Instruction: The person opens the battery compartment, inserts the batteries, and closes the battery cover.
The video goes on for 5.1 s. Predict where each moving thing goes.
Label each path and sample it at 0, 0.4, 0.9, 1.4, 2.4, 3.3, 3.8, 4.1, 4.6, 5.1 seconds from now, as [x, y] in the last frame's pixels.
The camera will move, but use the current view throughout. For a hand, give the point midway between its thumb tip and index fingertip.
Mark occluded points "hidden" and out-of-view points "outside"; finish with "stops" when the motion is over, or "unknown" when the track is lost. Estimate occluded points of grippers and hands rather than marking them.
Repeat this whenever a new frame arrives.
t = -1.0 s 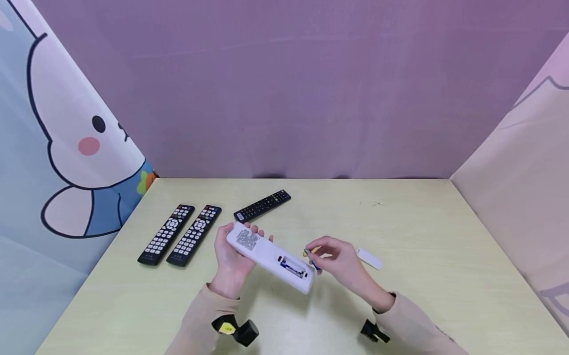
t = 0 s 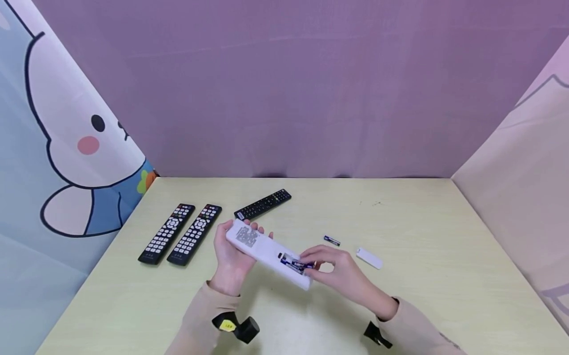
white battery cover: [369, 258] [369, 258] [369, 258] [369, 258] [369, 258] [362, 254] [362, 256] [361, 254] [346, 245] [334, 245]
right hand: [302, 269] [306, 273] [304, 269] [303, 269] [321, 258] [357, 255] [360, 259] [359, 256] [342, 244] [330, 239]

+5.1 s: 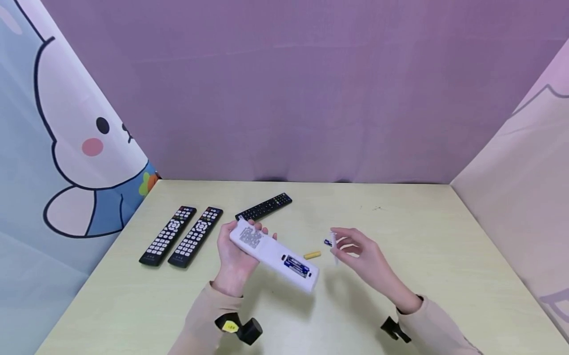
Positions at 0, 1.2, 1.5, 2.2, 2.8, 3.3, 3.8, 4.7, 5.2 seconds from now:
white battery cover: [335, 247] [311, 258] [309, 260] [307, 268] [306, 269] [306, 269] [304, 269] [302, 267] [305, 261]
right hand: [331, 241] [307, 254] [304, 258] [296, 270] [295, 273] [295, 272] [296, 272] [300, 271] [305, 268]

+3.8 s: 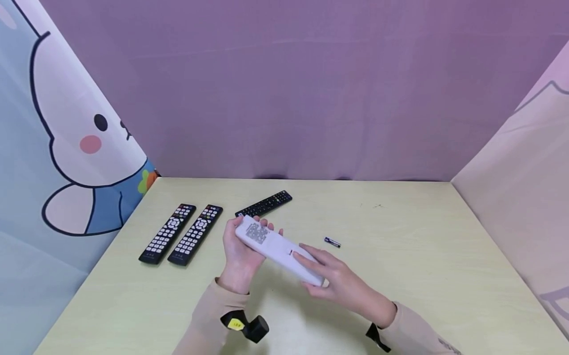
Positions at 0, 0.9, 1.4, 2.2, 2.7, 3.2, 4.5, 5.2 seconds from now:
white remote control: [279, 250] [278, 250] [281, 248] [280, 245] [242, 250] [226, 253] [213, 257] [212, 254]
left hand: [248, 216] [246, 218] [247, 217] [255, 224] [243, 220] [234, 228] [227, 235] [245, 205]
right hand: [297, 270] [301, 270] [306, 267] [308, 274] [326, 276] [338, 271] [343, 269] [344, 267]

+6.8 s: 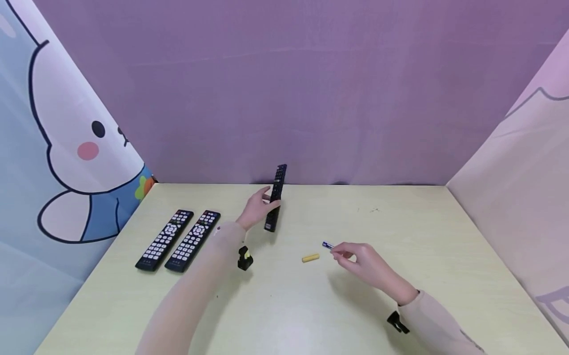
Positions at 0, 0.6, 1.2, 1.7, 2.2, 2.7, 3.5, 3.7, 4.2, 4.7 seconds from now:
slim black remote control: [276, 198] [287, 204] [288, 214] [287, 218] [284, 226] [282, 231] [284, 235] [285, 235] [285, 238] [287, 240]
black battery cover: hidden hidden [311, 232] [312, 240] [308, 248] [305, 253] [305, 261] stops
left hand: [273, 194] [284, 202] [285, 212] [263, 188] [249, 192] [249, 195] [256, 200] [257, 200] [262, 201] [267, 204]
right hand: [331, 257] [317, 238] [312, 236] [314, 245] [309, 256] [304, 259] [295, 261] [295, 262] [294, 264] [296, 266]

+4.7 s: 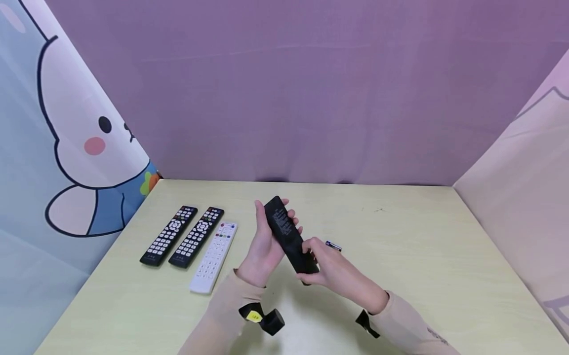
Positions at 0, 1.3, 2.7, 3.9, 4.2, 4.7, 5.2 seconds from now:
slim black remote control: [290, 239] [291, 245] [269, 242] stops
black battery cover: [309, 262] [312, 261] [357, 248] [368, 257] [368, 257] hidden hidden
left hand: [270, 202] [268, 204] [241, 203] [233, 203] stops
right hand: [299, 265] [305, 263] [351, 249] [365, 260] [364, 259] [348, 250] [334, 247]

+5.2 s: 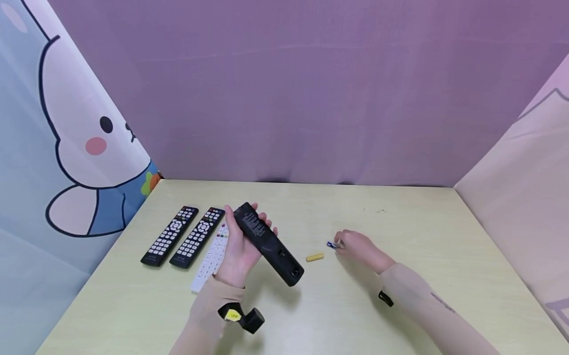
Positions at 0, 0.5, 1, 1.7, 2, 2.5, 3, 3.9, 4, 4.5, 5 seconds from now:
blue battery: [333, 246] [331, 245] [331, 243] [326, 242] [324, 246] [322, 255] [309, 261] [301, 266] [301, 266] [298, 261] [302, 265]
right hand: [335, 248] [331, 247] [329, 247] [323, 245] [322, 247] [319, 253] [311, 263] [306, 276] [306, 276] [301, 272] [303, 271]

